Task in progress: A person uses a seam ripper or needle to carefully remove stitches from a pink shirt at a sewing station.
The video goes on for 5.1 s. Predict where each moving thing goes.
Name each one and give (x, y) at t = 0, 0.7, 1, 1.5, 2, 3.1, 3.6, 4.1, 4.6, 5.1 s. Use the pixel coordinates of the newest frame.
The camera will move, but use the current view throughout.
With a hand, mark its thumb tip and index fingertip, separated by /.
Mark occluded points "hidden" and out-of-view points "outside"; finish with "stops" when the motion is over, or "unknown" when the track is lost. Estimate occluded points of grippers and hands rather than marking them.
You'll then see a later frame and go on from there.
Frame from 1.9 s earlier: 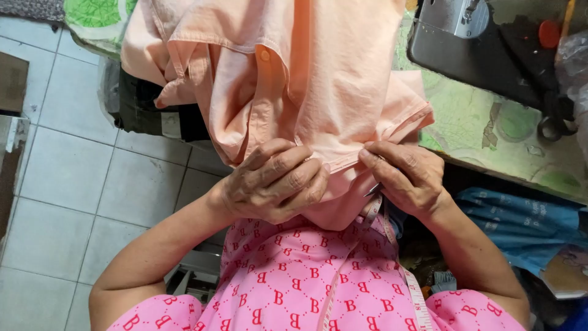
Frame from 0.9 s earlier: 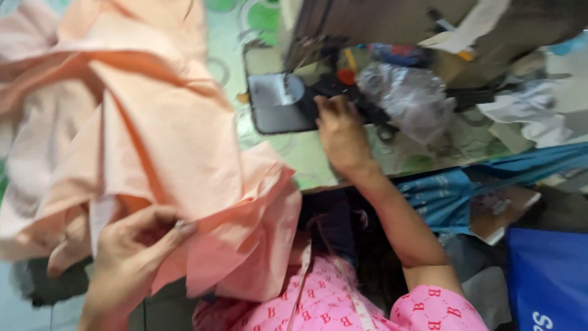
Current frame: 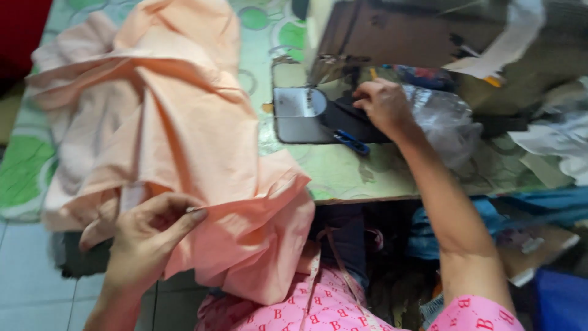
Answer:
peach-pink shirt: (175, 147) (156, 169) (146, 176) (149, 178) (154, 175) (171, 178) (172, 169) (171, 154) (165, 171) (170, 175)
blue and black thread snips: (351, 142) (351, 142) (351, 142) (351, 142) (351, 142) (351, 142) (351, 142) (344, 142) (335, 143) (239, 174)
red-headed sewing pin: hidden hidden hidden hidden (202, 221) (155, 237) hidden hidden hidden hidden
left hand: (204, 212)/(201, 211) (194, 216)/(197, 212) (179, 236)/(197, 222) (191, 223)/(197, 225) (199, 220)/(200, 221) (130, 233)/(139, 220) (219, 204)/(213, 201) (220, 218)/(212, 211) (200, 210)/(190, 199) (211, 210)/(205, 192)
right hand: (356, 105)/(356, 97) (287, 176)/(284, 177) (218, 195)/(208, 207) (216, 197)/(208, 220) (223, 208)/(208, 212) (262, 181)/(254, 176) (268, 171)/(267, 171) (329, 145)/(328, 128) (346, 139)/(340, 135) (225, 184)/(220, 166)

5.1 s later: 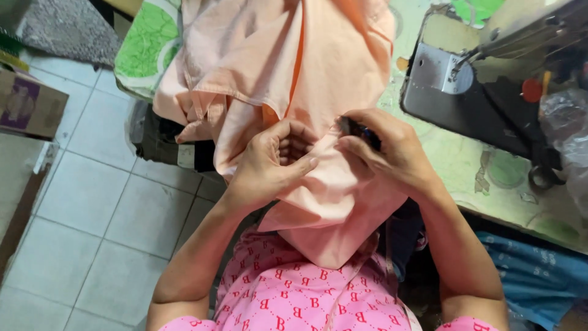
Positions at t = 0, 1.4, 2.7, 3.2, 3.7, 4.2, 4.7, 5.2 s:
peach-pink shirt: (289, 106) (286, 111) (286, 109) (288, 103) (290, 104) (293, 105) (301, 110) (297, 113)
blue and black thread snips: (360, 132) (339, 152) (373, 166) (399, 168) (414, 163) (428, 159) (430, 197) (403, 198)
left hand: (320, 160)/(317, 138) (318, 144)/(312, 131) (329, 162)/(324, 152) (334, 158)/(324, 146) (319, 162)/(332, 155) (363, 193)/(359, 148) (359, 187)/(363, 184) (364, 186)/(363, 191)
right hand: (340, 138)/(343, 115) (341, 152)/(336, 152) (351, 159)/(352, 155) (366, 155)/(372, 155) (402, 106)/(408, 106) (385, 139)/(393, 139) (393, 179)/(398, 172) (397, 195)/(379, 168)

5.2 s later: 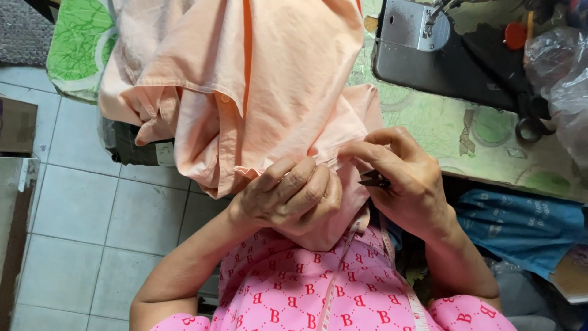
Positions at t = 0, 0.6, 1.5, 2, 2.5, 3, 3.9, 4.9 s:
peach-pink shirt: (248, 101) (248, 102) (264, 89) (295, 70) (365, 62) (282, 64) (275, 82) (270, 71)
blue and black thread snips: (376, 179) (388, 150) (400, 163) (379, 139) (464, 153) (398, 166) (391, 166) (454, 123)
left hand: (330, 173)/(330, 178) (338, 169)/(332, 149) (325, 173)/(324, 177) (301, 207)/(243, 151) (309, 141)/(292, 64) (263, 77)/(297, 36) (351, 171)/(349, 164) (365, 109)/(365, 102)
right hand: (373, 175)/(348, 149) (362, 137)/(359, 132) (367, 149)/(362, 137) (372, 146)/(352, 124) (439, 132)/(440, 129) (387, 157)/(381, 142) (356, 154)/(362, 133) (400, 103)/(410, 87)

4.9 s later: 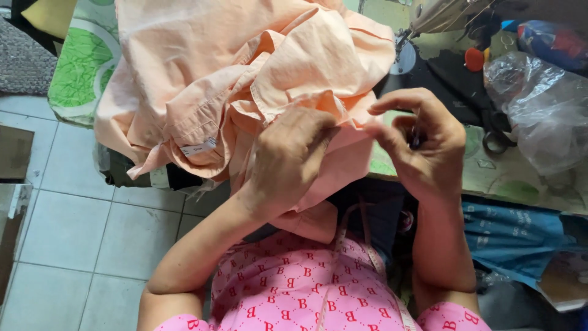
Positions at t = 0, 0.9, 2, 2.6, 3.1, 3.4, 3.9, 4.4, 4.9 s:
peach-pink shirt: (253, 97) (252, 85) (254, 88) (250, 87) (252, 92) (250, 94) (255, 105) (247, 111) (245, 108)
blue and black thread snips: (415, 138) (358, 124) (373, 137) (394, 147) (390, 158) (388, 165) (352, 211) (327, 203) (352, 148)
left hand: (337, 128)/(337, 122) (335, 112)/(345, 101) (338, 122)/(349, 113) (332, 129)/(336, 115) (313, 152)/(331, 143) (321, 168)/(335, 144) (278, 111)/(291, 98) (268, 161)/(267, 135) (301, 175)/(290, 179)
right hand: (368, 122)/(376, 107) (349, 124)/(349, 117) (346, 124)/(349, 121) (365, 129)/(366, 131) (386, 113)/(389, 112) (369, 149)/(364, 148) (362, 190)/(345, 177) (326, 188)/(312, 180) (336, 141)/(332, 108)

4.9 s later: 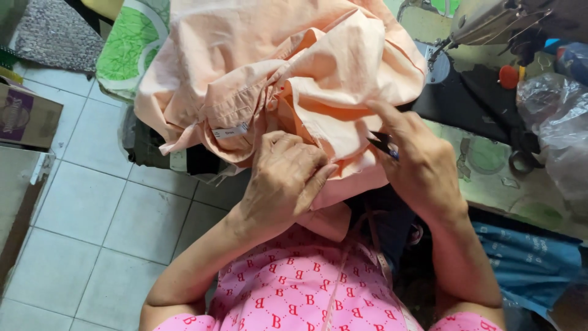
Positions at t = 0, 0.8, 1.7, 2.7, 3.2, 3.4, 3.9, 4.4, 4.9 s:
peach-pink shirt: (289, 92) (259, 79) (236, 109) (264, 112) (264, 102) (264, 102) (273, 107) (269, 113) (265, 111)
blue and black thread snips: (385, 145) (379, 18) outside (430, 162) (377, 139) (382, 142) (432, 120) (384, 147) (333, 177)
left hand: (335, 164)/(323, 166) (399, 122)/(338, 76) (224, 139)/(213, 126) (242, 164)/(251, 160) (302, 145)/(286, 133) (298, 141)/(284, 141) (319, 159)/(314, 134) (307, 150)/(314, 142) (304, 153)/(308, 135)
right hand: (368, 137)/(370, 103) (330, 22)/outside outside (424, 146)/(397, 132) (352, 134)/(353, 133) (363, 126)/(356, 127) (399, 105)/(395, 97) (385, 149)/(377, 138) (317, 171)/(316, 168)

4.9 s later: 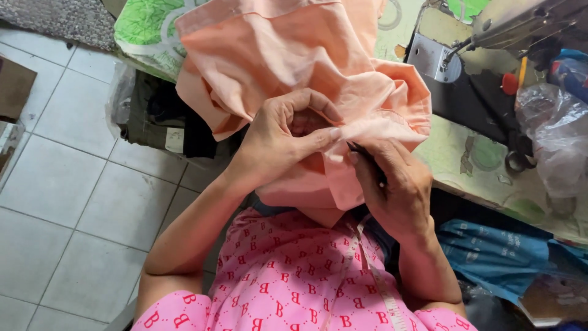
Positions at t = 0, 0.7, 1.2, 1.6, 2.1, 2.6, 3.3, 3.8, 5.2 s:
blue and black thread snips: (366, 156) (361, 156) (363, 152) (359, 157) (360, 155) (359, 160) (357, 160) (360, 160) (376, 164)
left hand: (338, 132)/(342, 116) (335, 130)/(334, 108) (338, 132)/(336, 108) (342, 135)/(340, 112) (339, 141)/(340, 115) (331, 134)/(328, 110) (337, 137)/(335, 108) stops

